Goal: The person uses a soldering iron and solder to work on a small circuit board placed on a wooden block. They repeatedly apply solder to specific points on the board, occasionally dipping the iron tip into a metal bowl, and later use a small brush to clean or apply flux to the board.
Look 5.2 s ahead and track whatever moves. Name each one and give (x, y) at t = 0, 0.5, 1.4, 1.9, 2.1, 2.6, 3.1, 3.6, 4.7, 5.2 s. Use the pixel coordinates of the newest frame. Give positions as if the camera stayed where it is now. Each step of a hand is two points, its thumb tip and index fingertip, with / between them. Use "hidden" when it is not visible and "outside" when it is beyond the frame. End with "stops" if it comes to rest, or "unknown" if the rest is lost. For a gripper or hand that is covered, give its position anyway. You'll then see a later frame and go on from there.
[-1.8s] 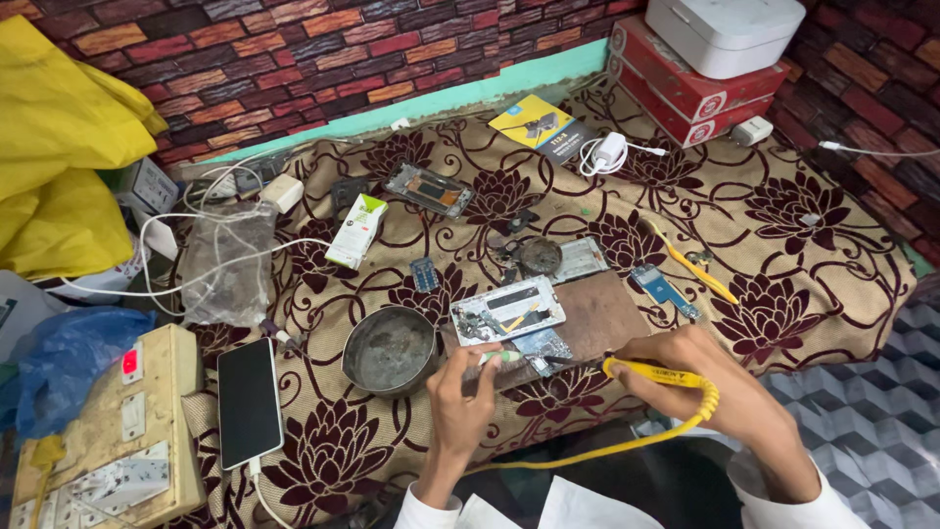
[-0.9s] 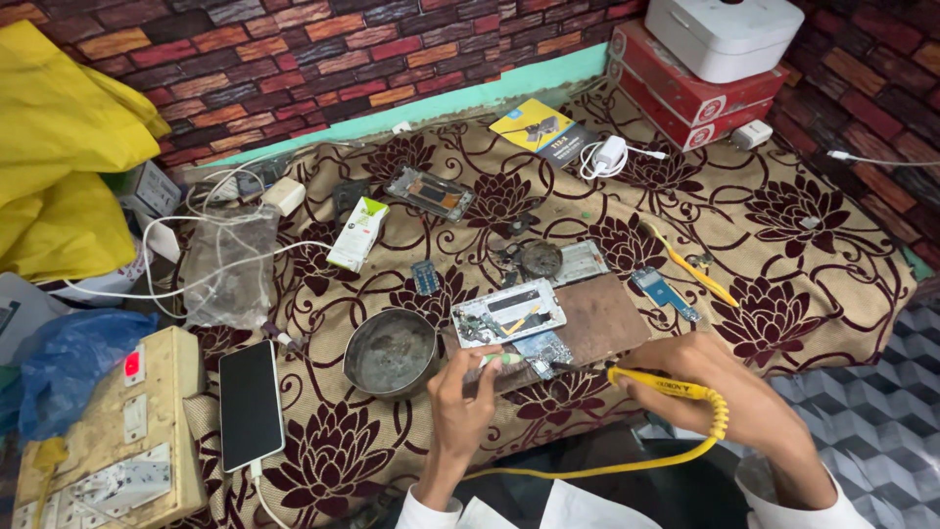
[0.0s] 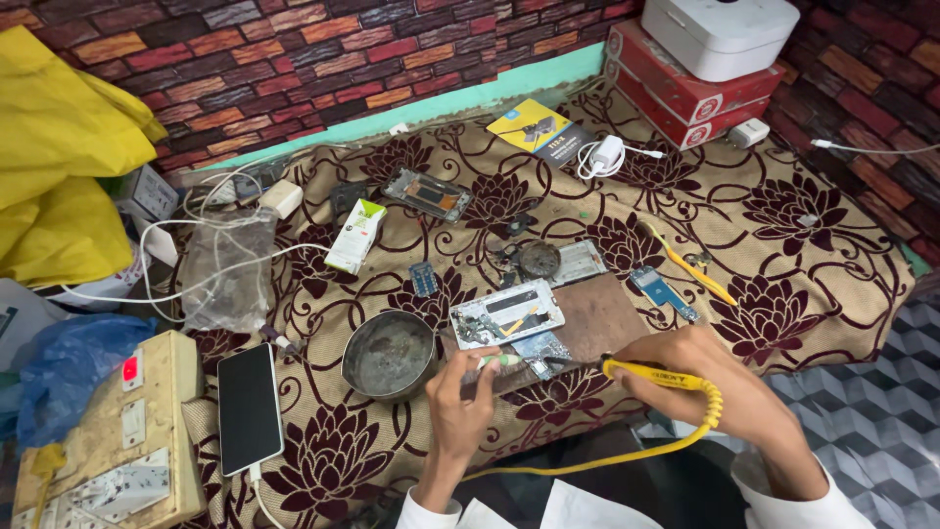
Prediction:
right hand: (625, 380)/(613, 363) (626, 389)/(623, 374) (612, 365)/(634, 374) (624, 385)/(622, 357) (613, 360)/(631, 365) (628, 383)/(616, 355) (619, 351)/(646, 368) (617, 374)/(611, 358) (623, 385)/(621, 368) (619, 384)/(609, 362)

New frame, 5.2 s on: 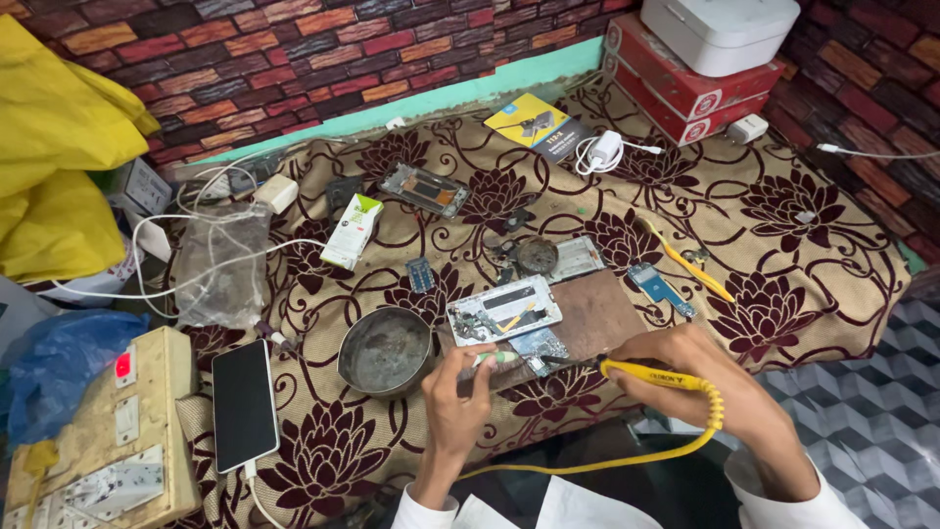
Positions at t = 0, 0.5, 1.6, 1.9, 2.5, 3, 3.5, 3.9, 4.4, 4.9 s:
right hand: (620, 382)/(610, 360) (617, 360)/(636, 366) (624, 379)/(614, 353) (631, 376)/(620, 357) (618, 372)/(638, 377) (623, 385)/(613, 354) (626, 373)/(627, 364) (623, 385)/(620, 368) (621, 383)/(614, 366) (624, 385)/(619, 356)

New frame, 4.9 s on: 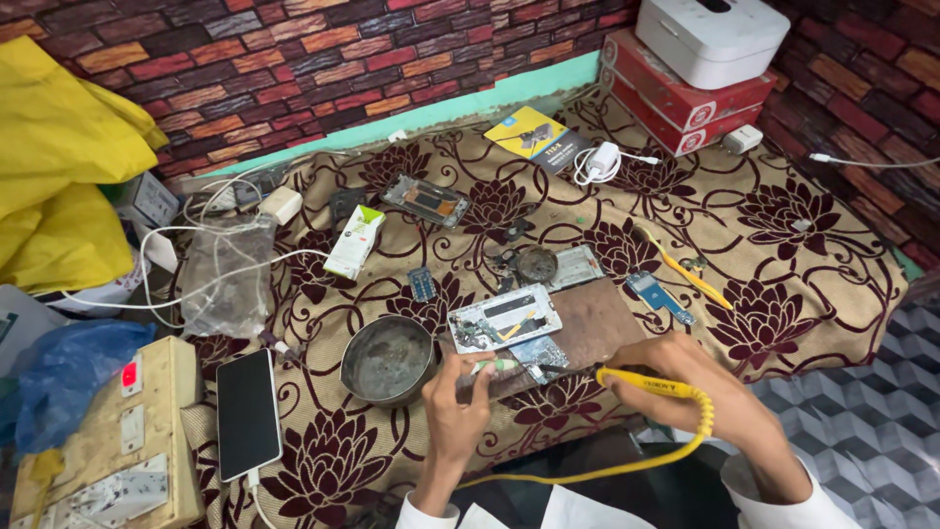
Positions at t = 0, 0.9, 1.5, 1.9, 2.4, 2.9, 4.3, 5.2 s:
right hand: (620, 392)/(615, 364) (612, 383)/(624, 383) (612, 383)/(617, 376) (608, 387)/(621, 384) (621, 381)/(614, 366) (620, 364)/(628, 365) (624, 376)/(616, 364) (620, 374)/(614, 364)

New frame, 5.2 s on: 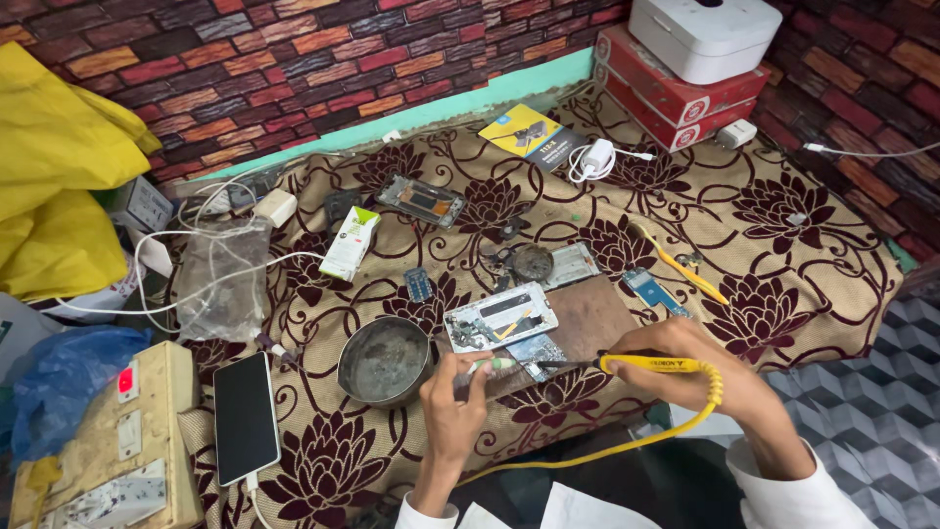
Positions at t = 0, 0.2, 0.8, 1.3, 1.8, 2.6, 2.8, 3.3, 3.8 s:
right hand: (618, 369)/(612, 359) (621, 377)/(615, 363) (628, 382)/(620, 359) (616, 374)/(611, 365) (630, 379)/(621, 359) (629, 385)/(621, 359) (619, 380)/(624, 376) (625, 387)/(618, 361) (616, 363)/(623, 366)

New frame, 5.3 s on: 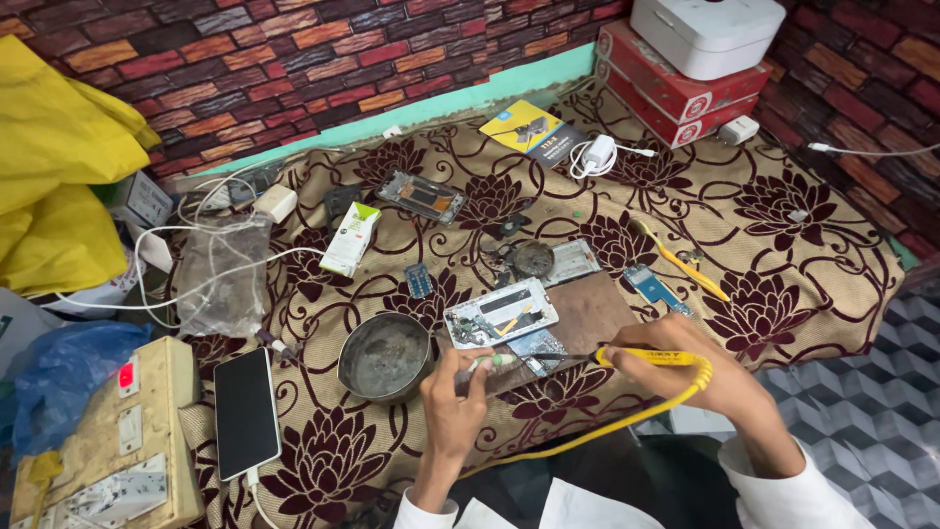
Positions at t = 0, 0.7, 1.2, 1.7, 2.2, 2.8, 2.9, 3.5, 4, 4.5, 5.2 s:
left hand: (487, 361)/(478, 361) (487, 362)/(479, 364) (487, 362)/(479, 362) (485, 361)/(477, 364) (487, 361)/(478, 361) (483, 357)/(475, 360) (486, 358)/(477, 362) (492, 359)/(478, 351) (484, 358)/(476, 358) (502, 366)/(493, 352) (493, 359)/(485, 337)
right hand: (611, 355)/(614, 358) (616, 369)/(612, 357) (616, 368)/(615, 360) (609, 358)/(618, 361) (609, 371)/(607, 360) (618, 373)/(605, 355) (616, 374)/(605, 356) (608, 365)/(615, 366) (612, 368)/(609, 361) (610, 364)/(600, 348) (609, 345)/(613, 346)

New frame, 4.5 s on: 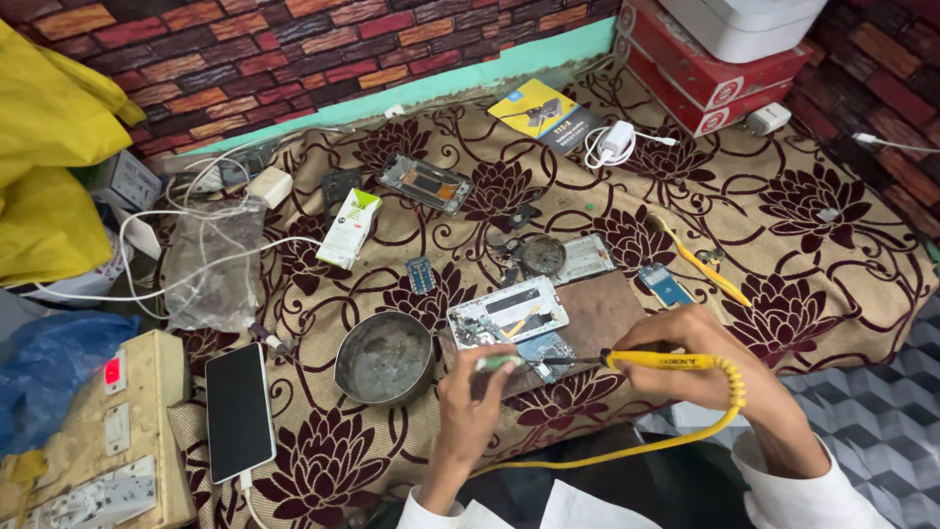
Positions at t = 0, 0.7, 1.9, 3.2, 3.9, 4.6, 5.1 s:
left hand: (510, 366)/(502, 352) (501, 361)/(494, 338) (505, 356)/(502, 328) stops
right hand: (629, 373)/(617, 354) (627, 351)/(630, 352) (625, 357)/(639, 356) (618, 363)/(617, 352) (638, 368)/(627, 357) (635, 361)/(627, 352) (617, 357)/(635, 362)

